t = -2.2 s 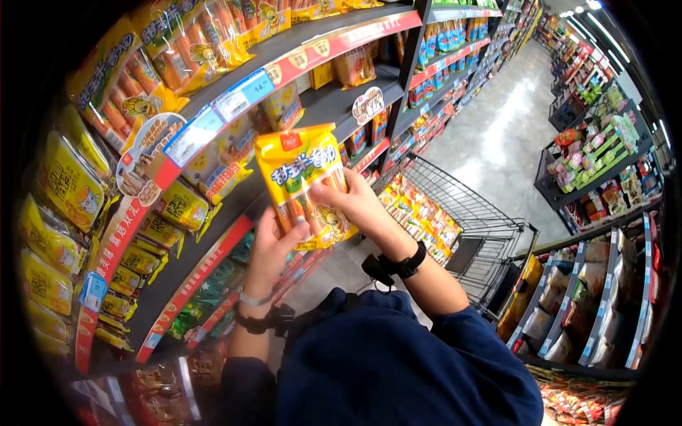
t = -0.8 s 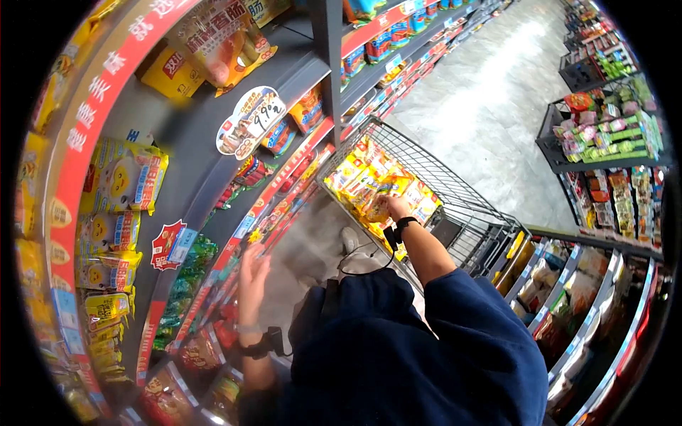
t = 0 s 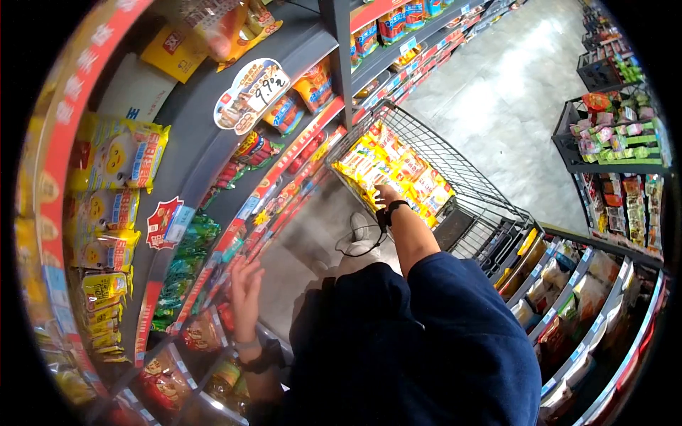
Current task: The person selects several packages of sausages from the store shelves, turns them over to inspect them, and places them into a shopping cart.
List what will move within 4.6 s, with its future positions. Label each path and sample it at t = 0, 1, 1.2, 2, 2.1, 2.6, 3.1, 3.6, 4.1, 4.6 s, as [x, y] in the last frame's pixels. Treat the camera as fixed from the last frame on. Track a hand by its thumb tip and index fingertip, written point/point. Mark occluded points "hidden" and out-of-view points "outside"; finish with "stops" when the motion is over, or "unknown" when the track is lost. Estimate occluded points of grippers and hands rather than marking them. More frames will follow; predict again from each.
yellow corn sausage bag: [380, 199] [399, 207] stops
yellow-label clear sausage pack: hidden hidden hidden hidden hidden hidden [135, 375] [333, 266] [416, 211] [441, 198]
yellow-label clear sausage pack: hidden hidden hidden hidden hidden [83, 389] [131, 397] [239, 310] [313, 236] [354, 228]
left hand: [257, 274]/[244, 253] [182, 344]/[173, 332] [148, 370]/[137, 360] unknown
right hand: [371, 180]/[373, 184] [350, 245]/[368, 226] [205, 288]/[195, 267] unknown

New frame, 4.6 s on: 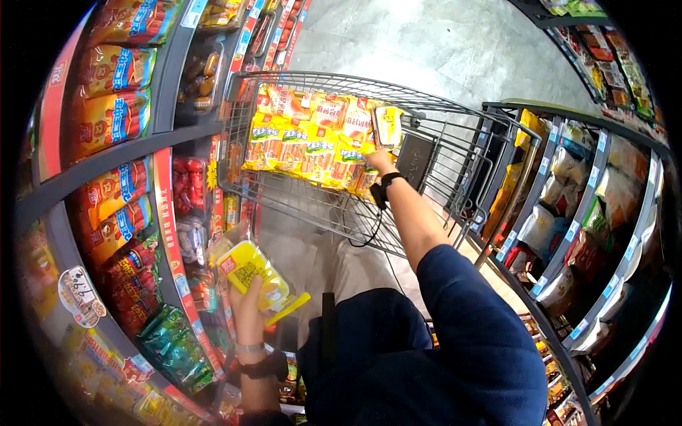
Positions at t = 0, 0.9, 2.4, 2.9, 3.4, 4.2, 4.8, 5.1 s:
yellow-label clear sausage pack: [386, 128] [354, 121] [354, 121] [358, 122] stops
yellow-label clear sausage pack: [257, 277] [384, 123] stops
left hand: [255, 275]/[247, 263] [250, 261]/[251, 250] [278, 249]/[276, 241] [285, 249]/[282, 240] [274, 252]/[274, 245] [276, 249]/[277, 242] [283, 241]/[282, 234] [286, 241]/[286, 235]
right hand: [361, 153]/[373, 148] [363, 125]/[375, 122] [375, 131]/[403, 111] [355, 120]/[368, 103] [347, 127]/[352, 102] [344, 129]/[365, 105] [351, 130]/[376, 114] [350, 116]/[371, 101]

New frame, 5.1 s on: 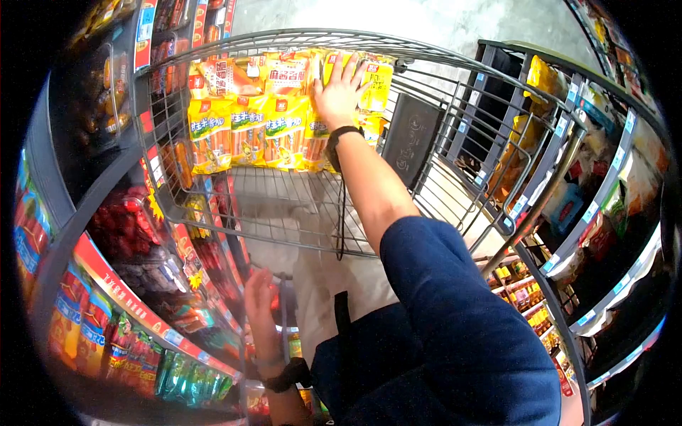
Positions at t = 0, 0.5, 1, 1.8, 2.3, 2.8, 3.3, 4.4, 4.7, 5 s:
yellow-label clear sausage pack: hidden hidden hidden outside outside outside outside [240, 403] [236, 385] [246, 359]
yellow-label clear sausage pack: hidden hidden hidden outside outside outside outside [258, 392] [305, 185] [298, 83]
left hand: [263, 282]/[262, 267] [257, 296]/[253, 277] [233, 413]/[219, 407] outside outside outside outside [248, 410]/[231, 397] [246, 390]/[220, 375] [257, 363]/[235, 344]
right hand: [318, 77]/[344, 52] [309, 84]/[339, 51] [339, 138]/[331, 128] outside outside outside outside [262, 412]/[243, 390] [297, 192]/[296, 173] [304, 101]/[310, 93]

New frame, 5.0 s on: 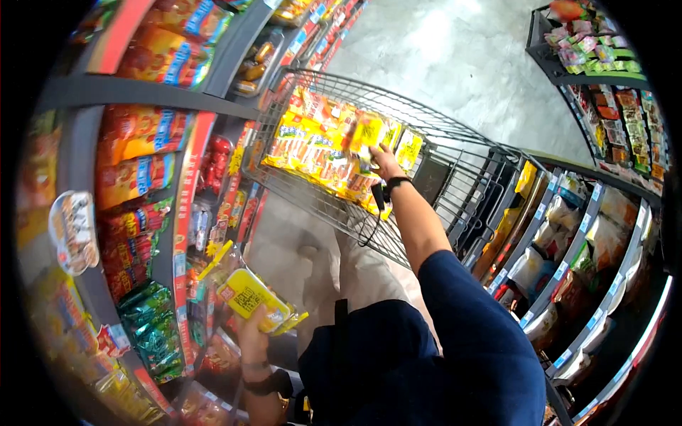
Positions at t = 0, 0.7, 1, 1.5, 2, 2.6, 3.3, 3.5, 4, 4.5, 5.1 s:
yellow-label clear sausage pack: [254, 298] [313, 179] [337, 125] stops
yellow-label clear sausage pack: outside outside outside outside outside outside outside outside outside outside [189, 348]
yellow-label clear sausage pack: hidden hidden hidden hidden hidden hidden hidden outside outside outside [271, 231]
left hand: [263, 305]/[248, 284] [250, 263]/[248, 249] [249, 295]/[251, 282] [240, 315]/[238, 301] [167, 418]/[159, 409] outside outside outside outside outside [194, 356]/[183, 343]
right hand: [368, 146]/[371, 145] [313, 178]/[311, 165] [339, 129]/[343, 131] [341, 157]/[340, 155] [202, 274]/[199, 258] unknown

